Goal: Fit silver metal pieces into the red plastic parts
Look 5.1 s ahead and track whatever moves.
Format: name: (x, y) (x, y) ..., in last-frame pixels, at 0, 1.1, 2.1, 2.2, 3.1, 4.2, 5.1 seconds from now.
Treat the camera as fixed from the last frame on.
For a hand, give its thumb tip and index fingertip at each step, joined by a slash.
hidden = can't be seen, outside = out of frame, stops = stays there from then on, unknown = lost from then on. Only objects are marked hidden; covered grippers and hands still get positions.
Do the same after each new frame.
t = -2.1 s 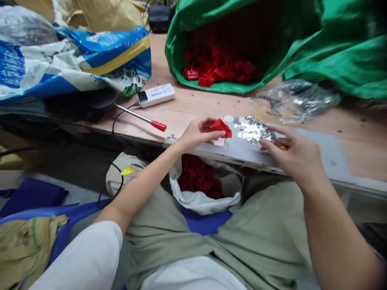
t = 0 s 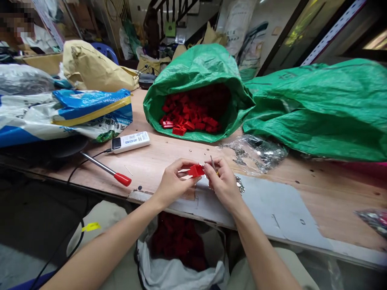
red plastic housing: (196, 171) (207, 182) (207, 185) (207, 179) (193, 173) (206, 185) (203, 196)
small yellow-handled screwdriver: (215, 168) (221, 178) (221, 180) (225, 179) (220, 191) (228, 183) (226, 205)
left hand: (202, 177)/(199, 166) (206, 185)/(214, 176) (208, 189)/(212, 179) (208, 186)/(208, 174) (193, 178)/(197, 169) (207, 188)/(210, 181) (203, 202)/(211, 193)
right hand: (205, 163)/(206, 165) (213, 177)/(209, 179) (214, 181)/(210, 188) (218, 175)/(214, 182) (212, 187)/(211, 194) (210, 177)/(216, 186) (221, 204)/(214, 206)

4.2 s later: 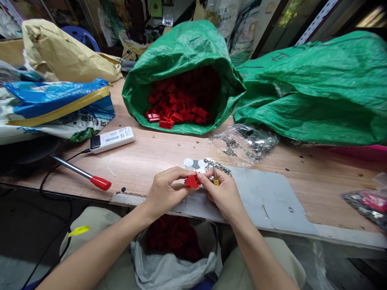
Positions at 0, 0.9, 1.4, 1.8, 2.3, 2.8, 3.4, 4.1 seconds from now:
red plastic housing: (192, 181) (191, 193) (191, 194) (191, 193) (190, 194) (191, 194) (190, 192) (197, 262)
small yellow-handled screwdriver: (216, 178) (214, 200) (213, 200) (212, 200) (212, 199) (212, 200) (210, 197) outside
left hand: (194, 185)/(196, 177) (190, 199)/(199, 189) (190, 199)/(198, 189) (190, 198)/(198, 190) (190, 199)/(197, 188) (189, 199)/(197, 189) (191, 199)/(193, 187) (193, 240)/(204, 269)
right hand: (196, 172)/(204, 181) (209, 200)/(202, 203) (210, 201)/(202, 202) (207, 199)/(203, 204) (207, 198)/(205, 203) (207, 199)/(206, 204) (205, 197)/(203, 201) outside/(212, 273)

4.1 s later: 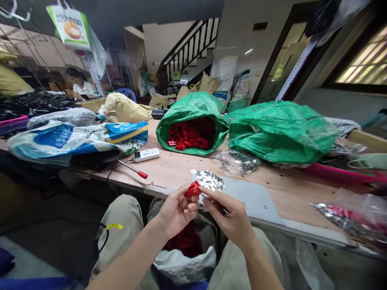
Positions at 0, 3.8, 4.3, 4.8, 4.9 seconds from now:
small yellow-handled screwdriver: (213, 201) (214, 231) (214, 232) (230, 224) (233, 204)
right hand: (206, 199)/(197, 188) (211, 222)/(207, 215) (213, 222)/(208, 215) (221, 217)/(219, 216) (223, 195)/(221, 196)

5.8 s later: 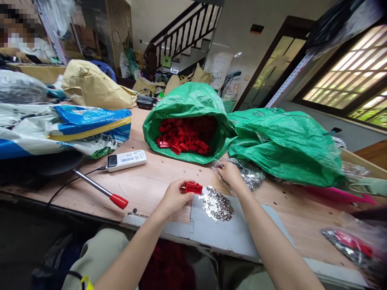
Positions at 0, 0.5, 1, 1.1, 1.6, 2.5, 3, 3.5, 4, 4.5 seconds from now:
red plastic housing: (193, 188) (190, 188) (196, 195) (197, 197) (198, 195) (203, 202) (185, 181) (188, 185) stops
small yellow-handled screwdriver: (221, 164) (219, 188) (217, 194) (216, 195) (213, 192) (213, 195) (207, 197) (216, 199) (209, 199) (212, 202)
left hand: (194, 196)/(197, 183) (195, 193)/(190, 185) (196, 199)/(198, 192) (196, 199)/(200, 193) (198, 201)/(200, 192) (204, 208)/(203, 195) (189, 185)/(183, 177) (191, 189)/(187, 181) (192, 191)/(189, 182) (192, 191)/(190, 183)
right hand: (218, 168)/(217, 170) (204, 186)/(204, 181) (203, 191)/(201, 185) (202, 192)/(200, 186) (205, 193)/(202, 195) (208, 199)/(205, 203) (203, 196)/(202, 200) (209, 198)/(204, 199) (204, 198)/(201, 201) (207, 201)/(204, 204)

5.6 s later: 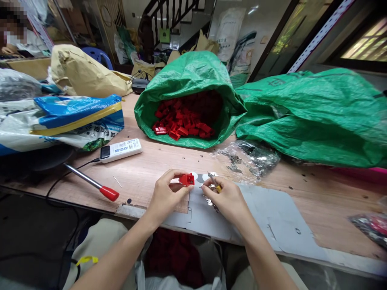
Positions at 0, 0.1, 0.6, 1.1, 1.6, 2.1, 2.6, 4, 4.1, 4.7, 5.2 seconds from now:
red plastic housing: (187, 180) (189, 182) (192, 188) (193, 184) (194, 185) (194, 184) (194, 189) (195, 191) (195, 192) (195, 191) (196, 195)
small yellow-handled screwdriver: (216, 186) (218, 183) (215, 181) (213, 180) (210, 182) (210, 181) (213, 184) (212, 189) (212, 189) (212, 186) (210, 189)
left hand: (192, 186)/(188, 176) (195, 187)/(190, 178) (197, 195)/(200, 184) (196, 190)/(195, 180) (196, 191)/(195, 180) (196, 192)/(195, 180) (196, 196)/(195, 185) (195, 194)/(200, 187) (196, 195)/(201, 188) (197, 198)/(197, 186) (196, 197)/(201, 192)
right hand: (204, 187)/(204, 190) (202, 183)/(204, 186) (199, 182)/(201, 177) (202, 181)/(202, 179) (201, 183)/(199, 182) (201, 184)/(199, 182) (200, 184)/(200, 183) (203, 187)/(204, 193) (203, 188)/(204, 193) (202, 187)/(201, 188) (202, 188)/(202, 193)

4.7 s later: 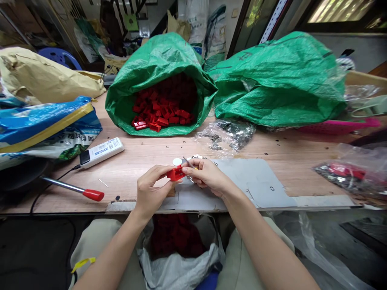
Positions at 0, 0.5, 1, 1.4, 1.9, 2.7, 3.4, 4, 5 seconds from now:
red plastic housing: (176, 173) (177, 177) (170, 170) (165, 182) (164, 184) (166, 169) (172, 177) (169, 174) (182, 186)
small yellow-handled screwdriver: (192, 166) (191, 169) (193, 165) (189, 167) (185, 167) (187, 167) (189, 169) (182, 165) (211, 185)
left hand: (179, 179)/(176, 169) (178, 179)/(181, 173) (175, 174)/(170, 165) (177, 172)/(176, 176) (176, 175)/(176, 178) (174, 175)/(169, 163) (182, 181)/(180, 171) (179, 178)/(173, 168) (189, 194)/(189, 182)
right hand: (181, 168)/(183, 170) (184, 170)/(185, 175) (185, 166)/(187, 172) (178, 171)/(185, 176) (177, 170)/(184, 178) (177, 168)/(185, 176) (180, 171)/(185, 177) (176, 168)/(181, 176) (205, 187)/(203, 188)

